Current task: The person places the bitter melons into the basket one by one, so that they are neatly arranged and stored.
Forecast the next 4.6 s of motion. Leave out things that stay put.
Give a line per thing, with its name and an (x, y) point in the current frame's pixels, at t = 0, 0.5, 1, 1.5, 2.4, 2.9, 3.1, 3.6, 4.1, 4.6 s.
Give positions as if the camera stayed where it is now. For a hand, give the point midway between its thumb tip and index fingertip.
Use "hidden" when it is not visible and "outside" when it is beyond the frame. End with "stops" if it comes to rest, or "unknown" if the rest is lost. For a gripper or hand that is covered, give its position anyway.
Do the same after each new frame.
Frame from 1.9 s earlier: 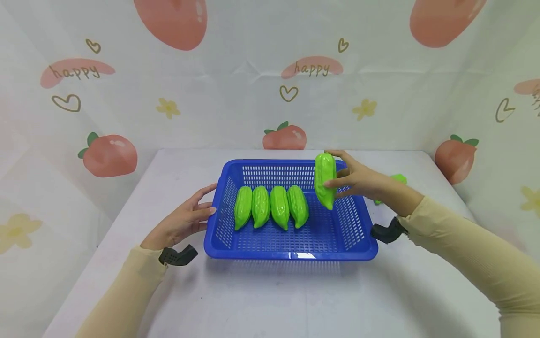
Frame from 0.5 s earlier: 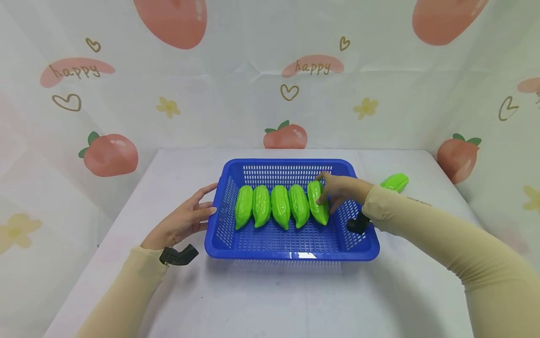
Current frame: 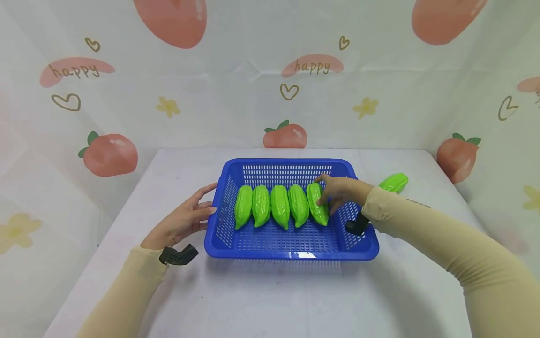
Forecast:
right hand: (315, 194) (314, 193) (314, 193) (313, 195) (313, 187) (313, 166) (318, 156) (357, 141) (392, 148) (413, 158)

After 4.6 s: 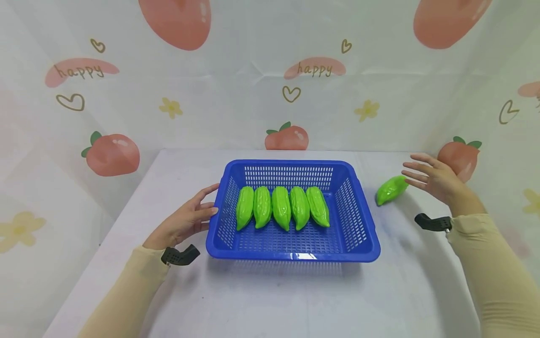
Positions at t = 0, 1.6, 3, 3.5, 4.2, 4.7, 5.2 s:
green toy bitter melon: (392, 190) hidden (384, 164) (377, 157) (359, 164) (352, 172) (346, 179)

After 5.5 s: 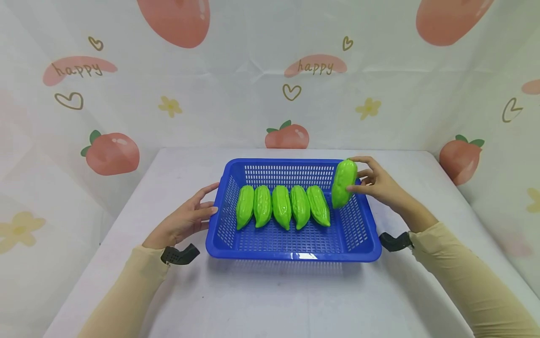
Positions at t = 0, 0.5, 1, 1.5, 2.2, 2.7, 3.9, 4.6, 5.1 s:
green toy bitter melon: (343, 183) (340, 186) (338, 191) (337, 194) (336, 196) stops
right hand: (349, 173) (345, 177) (342, 182) (339, 186) stops

